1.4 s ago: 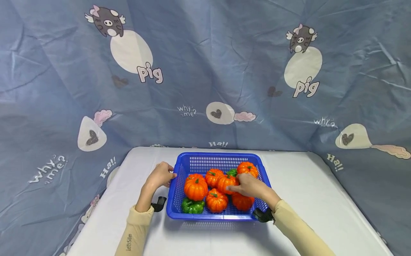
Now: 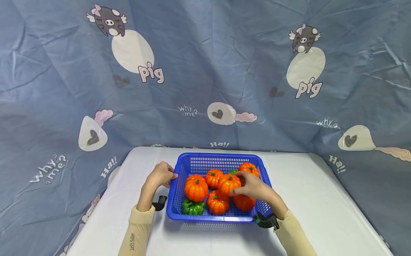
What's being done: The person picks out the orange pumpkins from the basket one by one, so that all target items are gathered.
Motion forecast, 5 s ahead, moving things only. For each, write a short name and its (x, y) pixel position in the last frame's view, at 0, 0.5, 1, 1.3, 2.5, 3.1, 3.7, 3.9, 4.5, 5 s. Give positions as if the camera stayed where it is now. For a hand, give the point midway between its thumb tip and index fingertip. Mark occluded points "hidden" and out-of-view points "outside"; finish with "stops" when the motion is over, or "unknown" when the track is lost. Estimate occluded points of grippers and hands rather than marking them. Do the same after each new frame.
orange pumpkin: (229, 185) (239, 181) (254, 174) (268, 169) (285, 171) (284, 175) stops
right hand: (228, 183) (237, 179) (254, 172) (266, 168) (284, 171) (283, 175) (284, 174) (285, 173) (284, 162) (272, 160)

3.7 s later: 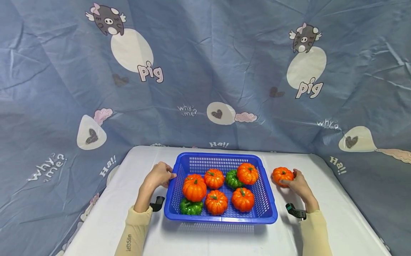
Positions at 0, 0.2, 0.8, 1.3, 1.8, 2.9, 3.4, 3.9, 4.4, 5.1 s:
right hand: (284, 175) (284, 174) (284, 163) (271, 161) (250, 167) (221, 180) (210, 179) (200, 180) (194, 182) (191, 187)

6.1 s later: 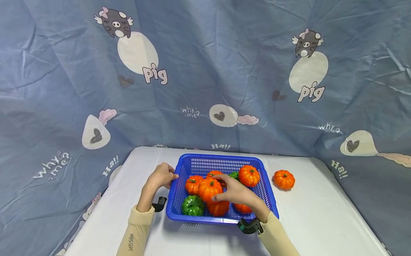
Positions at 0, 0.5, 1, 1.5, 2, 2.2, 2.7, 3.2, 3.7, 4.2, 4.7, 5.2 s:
orange pumpkin: (210, 191) (220, 190) (241, 177) (275, 168) (301, 171) (306, 174) (308, 180) (307, 185) (305, 187) stops
right hand: (208, 187) (217, 187) (239, 176) (274, 167) (300, 170) (305, 174) (306, 180) (306, 184) (304, 186) (304, 184) (305, 175) (293, 165)

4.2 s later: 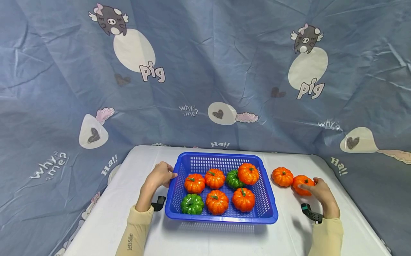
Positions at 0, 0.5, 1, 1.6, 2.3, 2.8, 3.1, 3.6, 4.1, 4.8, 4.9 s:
right hand: (303, 182) (304, 172) (293, 163) (263, 163) (232, 173) (223, 179) (219, 182) (213, 193) (214, 199) stops

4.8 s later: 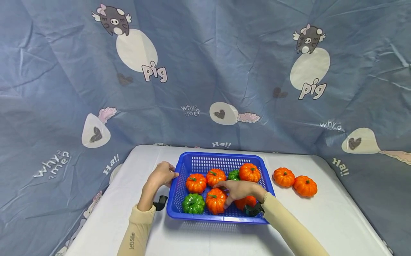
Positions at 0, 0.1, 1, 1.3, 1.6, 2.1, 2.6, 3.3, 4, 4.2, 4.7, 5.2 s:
orange pumpkin: (216, 201) (216, 200) (237, 192) (246, 191) (254, 190) (286, 176) (318, 174) (323, 180) (327, 185) (320, 186) (317, 186) (317, 186)
right hand: (214, 198) (214, 196) (234, 189) (244, 188) (252, 186) (284, 176) (318, 174) unknown

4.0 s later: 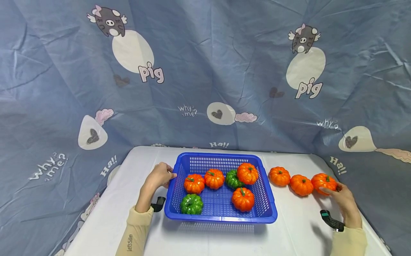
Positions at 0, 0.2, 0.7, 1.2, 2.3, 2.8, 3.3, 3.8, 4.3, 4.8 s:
orange pumpkin: (324, 184) (317, 185) (314, 185) stops
right hand: (323, 184) (316, 184) (314, 183) (319, 177) (271, 164) (248, 176) (239, 187) (238, 192) (239, 196) (238, 199)

